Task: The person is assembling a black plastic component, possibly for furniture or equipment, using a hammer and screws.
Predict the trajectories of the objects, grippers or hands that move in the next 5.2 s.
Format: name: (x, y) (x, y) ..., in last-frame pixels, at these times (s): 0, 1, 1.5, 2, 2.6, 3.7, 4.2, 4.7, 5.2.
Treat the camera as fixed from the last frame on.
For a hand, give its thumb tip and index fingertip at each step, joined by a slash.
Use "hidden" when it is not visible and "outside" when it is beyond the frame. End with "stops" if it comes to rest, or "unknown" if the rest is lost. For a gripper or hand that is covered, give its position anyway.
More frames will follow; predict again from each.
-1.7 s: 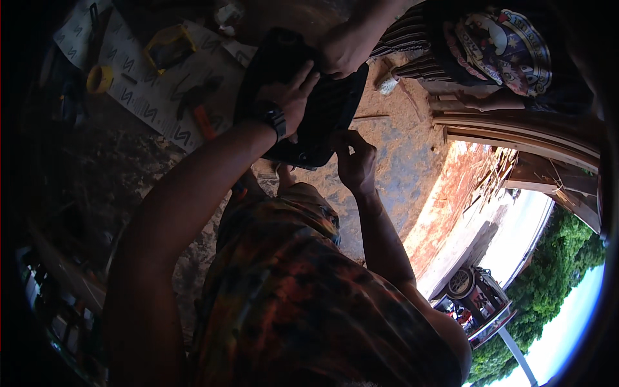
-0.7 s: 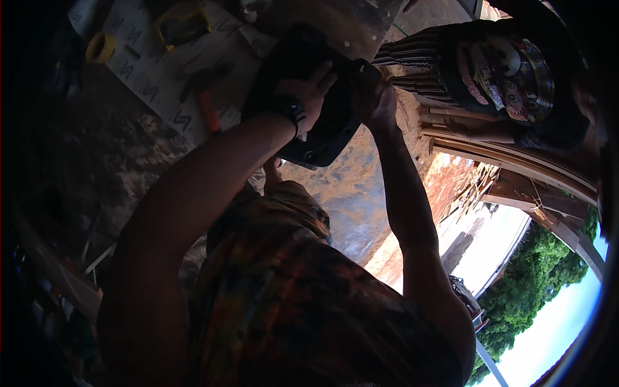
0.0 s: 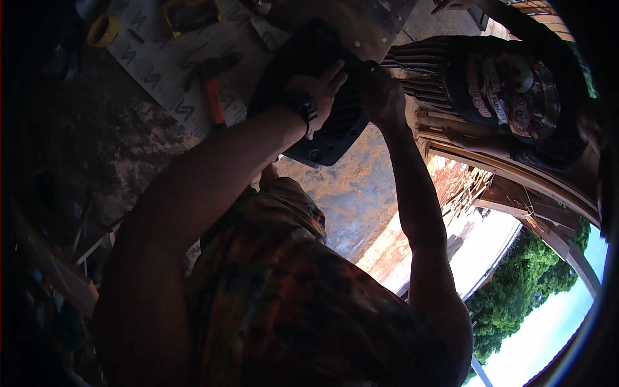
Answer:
black slotted plastic plate: (317, 92) (318, 95) (320, 100) (324, 108) (326, 108) (320, 96) (316, 93) (313, 89) (311, 86)
left hand: (308, 123)/(340, 71) (318, 96)/(344, 72) (315, 116)/(334, 91) (310, 145)/(347, 85) (309, 145)/(347, 84) (303, 132)/(340, 74) (303, 125)/(337, 71) (302, 123)/(335, 68) (301, 120)/(332, 65)
right hand: (366, 83)/(364, 74) (370, 90)/(368, 84) (373, 93)/(371, 83) (375, 99)/(372, 96) (373, 144)/(371, 140) (351, 109)/(350, 106) (345, 107)/(346, 100) (345, 104)/(343, 94) (344, 104)/(340, 93)

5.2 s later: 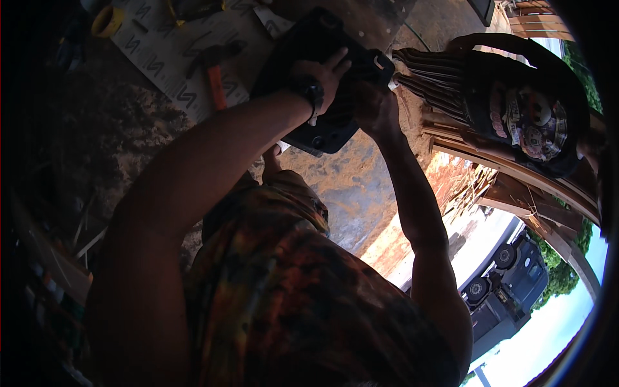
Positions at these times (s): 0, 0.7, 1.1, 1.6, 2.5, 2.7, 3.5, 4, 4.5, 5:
black slotted plastic plate: (323, 80) (310, 101) (310, 99) (310, 98) (325, 87) (329, 90) (329, 131) (326, 128) (324, 126) (325, 119)
small thin nail: hidden hidden hidden hidden (358, 155) (361, 164) (378, 196) (362, 206) (344, 227) (378, 159)
left hand: (312, 114)/(344, 60) (308, 118)/(333, 77) (311, 108)/(334, 75) (309, 109)/(334, 76) (310, 124)/(345, 66) (328, 106)/(344, 77) (329, 156)/(345, 123) (332, 159)/(346, 124) (318, 162)/(341, 118) (308, 155)/(337, 108)
right hand: (357, 100)/(352, 88) (344, 121)/(342, 115) (344, 117)/(342, 113) (344, 120)/(342, 113) (367, 161)/(366, 155) (369, 172)/(369, 167) (384, 206)/(385, 196) (366, 214)/(370, 206) (350, 238)/(353, 231) (377, 174)/(378, 161)

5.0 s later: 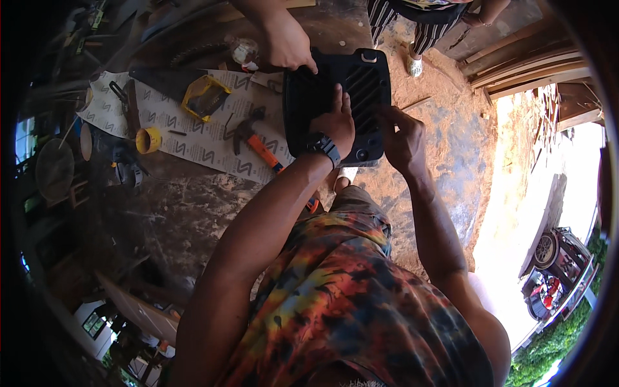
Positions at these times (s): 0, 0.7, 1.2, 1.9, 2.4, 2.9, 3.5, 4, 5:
small thin nail: (376, 106) (333, 74) (307, 58) (305, 58) (305, 59) hidden hidden hidden hidden
left hand: (343, 137)/(341, 95) (342, 123)/(344, 88) (345, 118)/(343, 91) (341, 121)/(343, 94) (343, 120)/(344, 92) (346, 121)/(344, 94) (356, 125)/(355, 115) (355, 120)/(352, 119) (354, 120)/(353, 121)
right hand: (383, 117)/(378, 108) (322, 67)/(321, 65) (321, 68)/(313, 64) (322, 71)/(307, 66) (322, 71)/(310, 67) (321, 71)/(311, 69) (364, 76)/(360, 73) (330, 92)/(325, 92) (319, 89)/(315, 91)

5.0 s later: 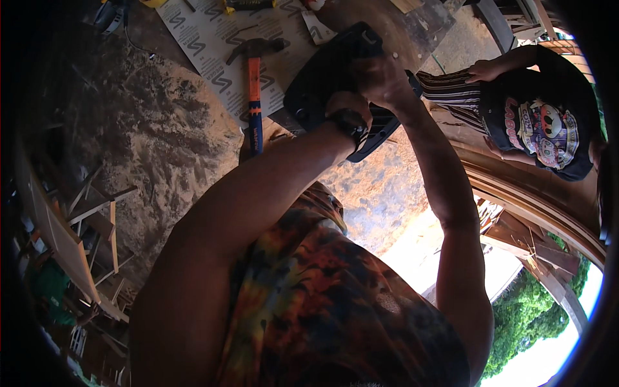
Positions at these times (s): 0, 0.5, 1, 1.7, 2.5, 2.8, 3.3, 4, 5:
left hand: (359, 119)/(354, 117) (359, 119)/(356, 113) (363, 111)/(362, 102) (363, 120)/(359, 111) stops

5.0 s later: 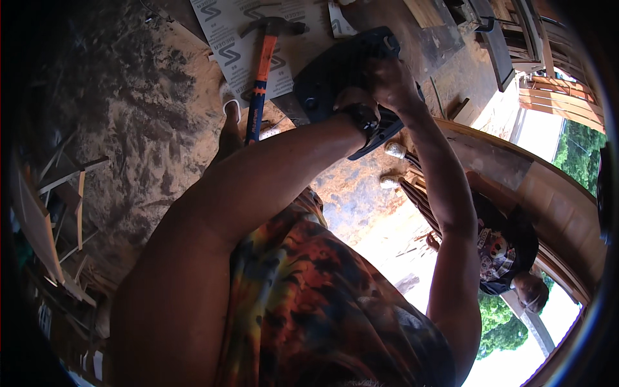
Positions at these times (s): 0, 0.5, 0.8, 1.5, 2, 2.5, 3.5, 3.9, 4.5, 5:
black slotted plastic plate: (355, 86) (359, 89) (370, 92) (369, 94) (338, 94) (195, 91) (145, 75) (134, 85) outside outside
small thin nail: hidden hidden (405, 133) (370, 138) (331, 146) (343, 143) (360, 138) (356, 141) (265, 124) (239, 123)
left hand: (363, 120)/(360, 113) (362, 108)/(371, 92) (329, 73)/(324, 48) (336, 65)/(318, 45) (289, 38)/(266, 37) (149, 88)/(164, 90) (100, 96)/(116, 94) (91, 107)/(105, 104) outside unknown
right hand: (366, 73)/(366, 67) (401, 82)/(406, 88) (410, 137)/(400, 140) (380, 136)/(374, 138) (337, 160)/(344, 150) (298, 192)/(297, 175) (361, 147)/(368, 143) (351, 153)/(363, 136) (263, 130)/(269, 130) (227, 135)/(235, 132)

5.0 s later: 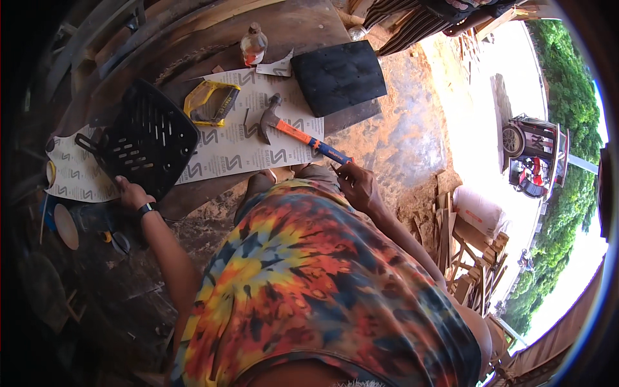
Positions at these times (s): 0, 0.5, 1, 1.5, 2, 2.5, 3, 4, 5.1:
black slotted plastic plate: (148, 137) (141, 124) stops
small thin nail: (336, 169) (344, 171) (371, 141) (387, 106) (382, 112) (384, 112) (383, 98) hidden hidden
left hand: (118, 176)/(128, 185) (113, 158)/(128, 173) (136, 161)/(134, 172) (275, 193)/(262, 193) (257, 224)/(248, 230) (274, 187)/(260, 191) (275, 179)/(261, 183) (274, 225)/(266, 231) (274, 228)/(267, 233)
right hand: (340, 180)/(341, 174) (347, 185)/(344, 179) (375, 144)/(373, 139) (392, 108)/(389, 105) (388, 114)/(384, 111) (389, 110)/(386, 110) (390, 97)/(385, 95) (362, 57)/(360, 54) (360, 57)/(357, 54)

